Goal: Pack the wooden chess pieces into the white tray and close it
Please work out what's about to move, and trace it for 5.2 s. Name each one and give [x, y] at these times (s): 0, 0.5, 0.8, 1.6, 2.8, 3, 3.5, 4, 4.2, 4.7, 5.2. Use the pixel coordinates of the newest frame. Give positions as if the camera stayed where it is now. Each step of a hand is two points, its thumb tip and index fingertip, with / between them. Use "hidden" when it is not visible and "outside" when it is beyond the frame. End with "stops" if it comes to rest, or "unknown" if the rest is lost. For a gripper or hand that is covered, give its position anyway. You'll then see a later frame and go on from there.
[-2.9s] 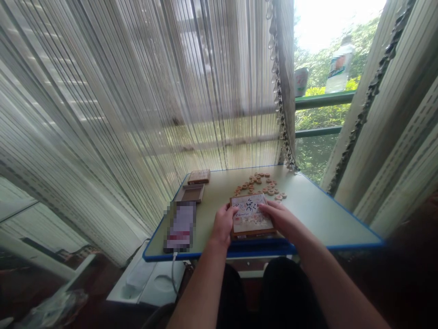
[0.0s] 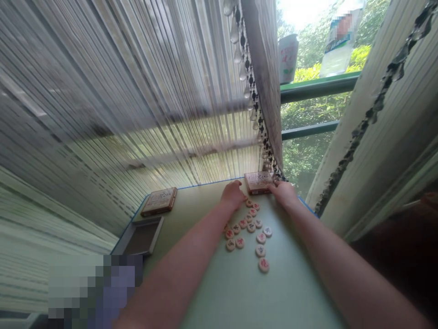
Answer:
white square tray: [141, 238] [141, 238] [141, 238] [157, 236] [236, 296] stops
pile of round wooden chess pieces: [248, 229] [248, 229] [248, 229] [248, 229] [238, 223] [231, 220] [231, 222] [228, 224] [228, 222] [231, 223] [224, 234]
left hand: [242, 195]/[244, 186] [221, 199]/[226, 190] [173, 208]/[178, 199] [134, 237]/[136, 227] [213, 230]/[213, 220] [215, 234]/[216, 221] [225, 260]/[220, 228] [206, 232]/[211, 222] [207, 225]/[209, 216] [207, 217]/[213, 222] [196, 211]/[204, 214]
right hand: [269, 185]/[272, 189] [272, 185]/[276, 184] [221, 202]/[221, 200] [169, 248]/[175, 247] [252, 238]/[250, 219] [242, 228]/[241, 215] [235, 237]/[232, 235] [241, 234]/[234, 233] [243, 225]/[238, 215] [233, 217]/[233, 206] [208, 214]/[206, 210]

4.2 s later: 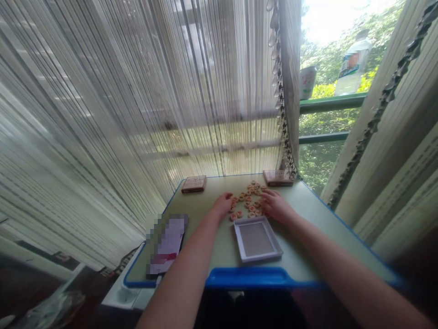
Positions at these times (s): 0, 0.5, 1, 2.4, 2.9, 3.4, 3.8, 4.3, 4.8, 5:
pile of round wooden chess pieces: [249, 201] [252, 201] [245, 210] [247, 205] stops
left hand: [233, 201]/[234, 196] [235, 192]/[238, 199] [226, 188]/[230, 193] [230, 195]/[232, 193] [250, 222]/[245, 208] [232, 199]/[234, 198] [235, 201]/[239, 200] [245, 213]/[246, 214] [234, 201]/[236, 200] [232, 201]/[234, 200]
right hand: [262, 202]/[258, 196] [255, 195]/[253, 189] [233, 193]/[231, 192] [264, 201]/[262, 200] [258, 212]/[256, 208] [262, 218]/[260, 220] [263, 202]/[260, 202] [258, 208]/[255, 207] [267, 203]/[264, 201] [266, 203]/[264, 202]

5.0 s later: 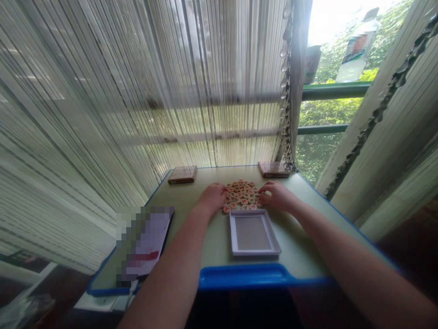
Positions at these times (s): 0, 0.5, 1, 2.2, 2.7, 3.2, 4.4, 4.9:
white square tray: [253, 233] [253, 233] [253, 233] [253, 233] [253, 233] [249, 235] [241, 241] [243, 240]
round wooden chess piece: hidden hidden hidden [246, 200] [239, 219] [248, 219] stops
left hand: [225, 192]/[227, 192] [219, 193]/[220, 191] [232, 201]/[225, 202] [237, 192]/[237, 197] [231, 212]/[232, 212] [229, 212]/[229, 214] [241, 220]/[241, 219] [239, 208]/[241, 208]
right hand: [261, 195]/[259, 195] [261, 195]/[258, 195] [258, 200]/[258, 201] [244, 205]/[242, 200] [241, 228]/[239, 224] [251, 227]/[246, 225] [255, 223]/[246, 222] [256, 224]/[249, 225]

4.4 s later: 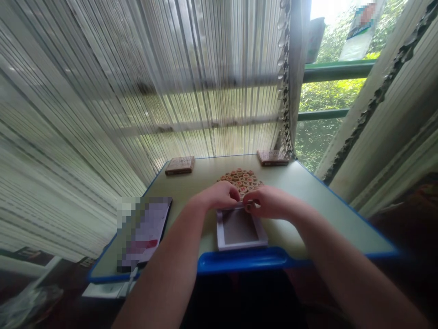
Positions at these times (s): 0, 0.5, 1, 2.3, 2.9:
left hand: [239, 206]/[240, 206] [238, 194]/[239, 195] [238, 186]/[235, 191] [227, 182]/[232, 181] [227, 182]/[233, 180]
right hand: [253, 209]/[245, 209] [254, 210]/[248, 211] [252, 202]/[250, 201] [259, 180]/[256, 180] [267, 183]/[261, 180]

